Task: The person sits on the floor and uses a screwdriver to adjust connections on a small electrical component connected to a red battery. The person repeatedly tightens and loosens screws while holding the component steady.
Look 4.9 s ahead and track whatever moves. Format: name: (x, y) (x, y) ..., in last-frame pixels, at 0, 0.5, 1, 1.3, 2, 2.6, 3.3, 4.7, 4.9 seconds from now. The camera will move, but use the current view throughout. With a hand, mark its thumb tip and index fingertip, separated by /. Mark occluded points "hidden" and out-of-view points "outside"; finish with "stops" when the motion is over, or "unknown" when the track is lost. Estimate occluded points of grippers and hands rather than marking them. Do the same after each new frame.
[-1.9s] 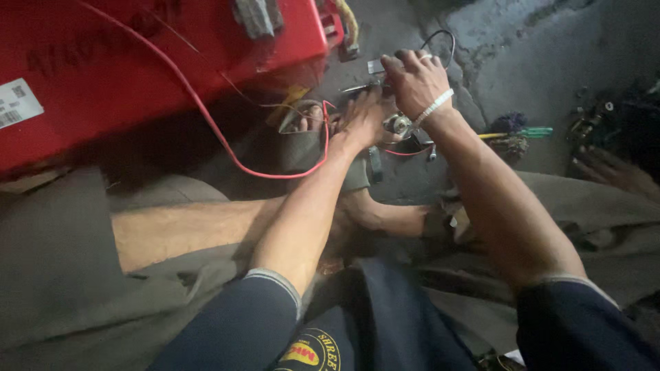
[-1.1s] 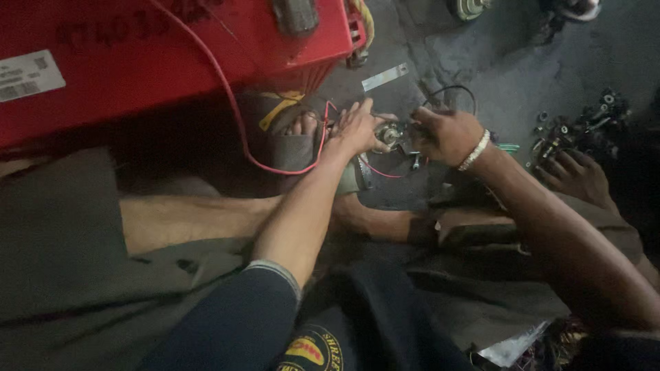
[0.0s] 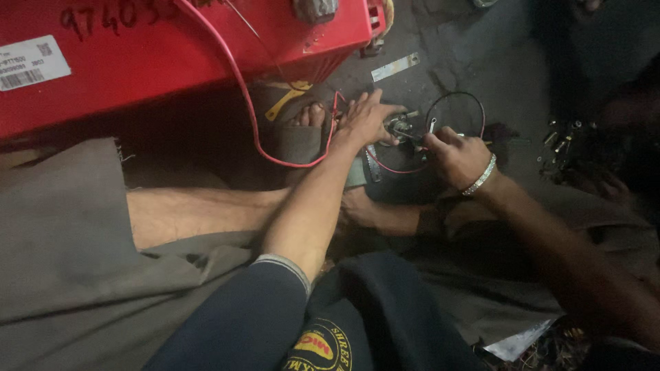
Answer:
green-handled screwdriver: (417, 139) (415, 138) (406, 140) hidden hidden hidden (414, 126) hidden hidden
right hand: (434, 156)/(426, 138) (432, 156)/(425, 135) (413, 148)/(422, 144) (409, 142)/(409, 137) (416, 150)/(414, 136) (404, 160)/(420, 126) (408, 132)/(420, 127) (418, 142)/(430, 130) (423, 148)/(418, 129)

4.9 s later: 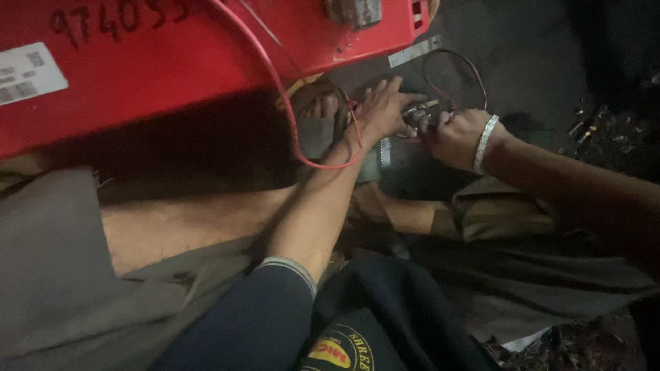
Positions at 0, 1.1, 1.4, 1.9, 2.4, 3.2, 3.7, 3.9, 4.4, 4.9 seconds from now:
right hand: (435, 141)/(430, 122) (433, 140)/(437, 132) (426, 119)/(433, 128) (433, 145)/(445, 135) (433, 132)/(437, 128) (433, 133)/(444, 131) (428, 125)/(439, 134) (427, 123)/(447, 129) (437, 134)/(439, 136) (436, 149)/(441, 134)

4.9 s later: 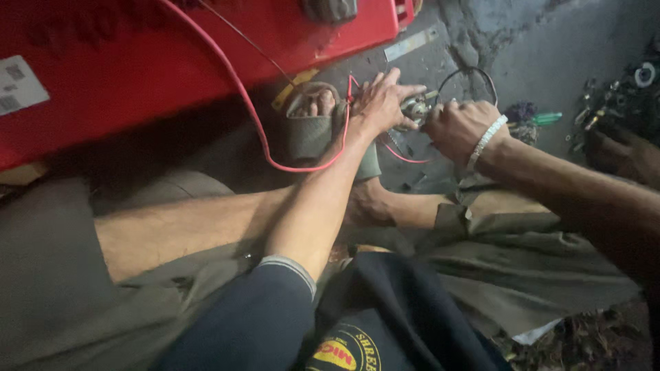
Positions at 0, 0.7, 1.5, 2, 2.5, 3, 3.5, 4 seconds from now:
right hand: (436, 141)/(441, 126) (436, 124)/(443, 115) (439, 127)/(445, 115) (434, 129)/(442, 124) (433, 127)/(440, 119) (429, 128)/(442, 125) (425, 131)/(442, 119) (434, 126)/(438, 116)

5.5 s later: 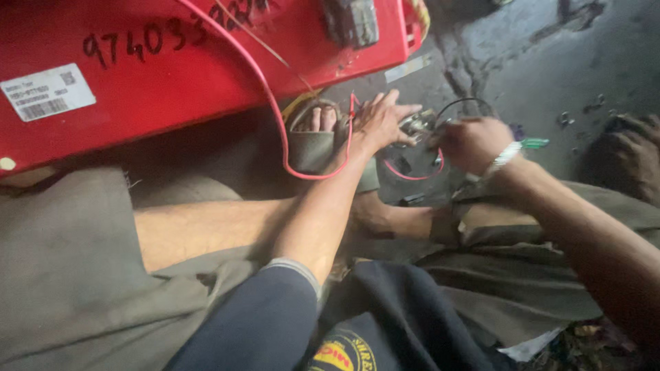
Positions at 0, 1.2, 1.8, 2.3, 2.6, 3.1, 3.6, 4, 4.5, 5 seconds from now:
green-handled screwdriver: (437, 134) (448, 125) (448, 125) (448, 125) (442, 128) (448, 139) (434, 139) (435, 142) (432, 141) (422, 125)
black test lead wire: (471, 99) (506, 106) (509, 107) (507, 104) (500, 104) stops
right hand: (438, 143)/(442, 136) (437, 133)/(438, 131) (430, 137)/(432, 134) (458, 124)/(466, 109) (451, 135)/(457, 122) (452, 156)/(454, 133) (443, 158)/(436, 132) (445, 160)/(437, 137) (439, 161)/(433, 139) (442, 144)/(442, 130)

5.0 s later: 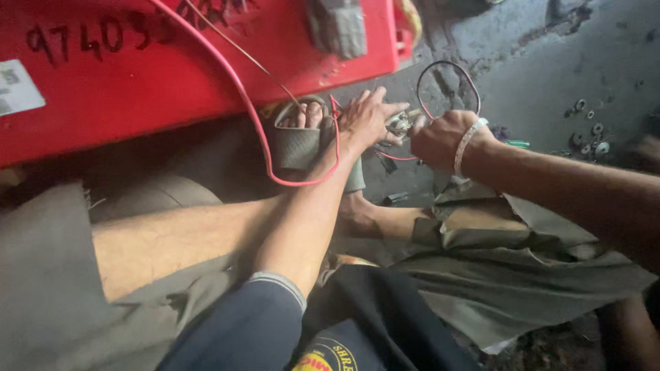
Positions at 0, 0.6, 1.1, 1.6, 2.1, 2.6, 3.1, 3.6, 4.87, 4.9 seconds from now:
green-handled screwdriver: (411, 128) (406, 125) (401, 123) (410, 129) (433, 146) (443, 149) stops
black test lead wire: (454, 64) (454, 64) (454, 64) (454, 64) (454, 64) (498, 129) (485, 125) (483, 121) (489, 124) (489, 124)
left hand: (394, 145)/(407, 106) (394, 112)/(390, 111) (398, 109)/(402, 102) (402, 144)/(404, 104) (401, 145)/(410, 104) stops
right hand: (430, 147)/(431, 132) (421, 149)/(427, 148) (411, 141)/(428, 146) (413, 141)/(434, 147) (468, 143)/(480, 118) (446, 124)/(451, 109) (419, 125)/(423, 122) (416, 126)/(419, 121) (422, 123)/(424, 121) (423, 124)/(425, 121)

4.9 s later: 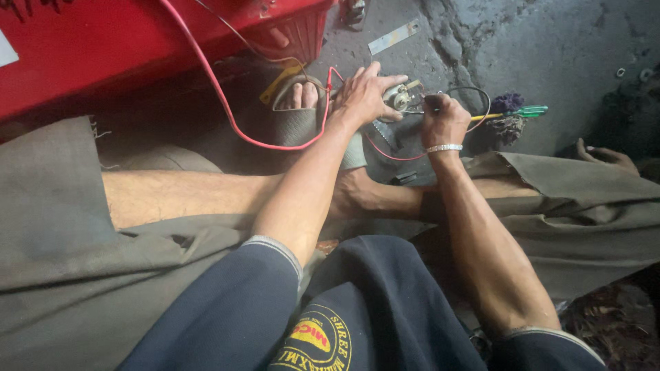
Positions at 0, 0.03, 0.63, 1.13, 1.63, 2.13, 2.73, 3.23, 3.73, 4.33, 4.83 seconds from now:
black test lead wire: (480, 90) (480, 90) (478, 89) (476, 88) (475, 88) (476, 88) (476, 86) (477, 89) (480, 88) (480, 76) hidden
thin yellow-handled tool: (484, 116) (484, 116) (484, 116) (484, 116) (484, 116) (484, 116) (484, 116) (484, 116) hidden hidden (437, 118)
right hand: (424, 103)/(426, 100) (424, 103)/(427, 100) (425, 105)/(426, 100) (419, 106)/(420, 103) (420, 109)/(419, 104) (422, 109)/(421, 104) (419, 112)/(418, 108) (429, 101)/(429, 97) (438, 105)/(447, 91) (446, 129)/(451, 107) (434, 120)/(441, 127)

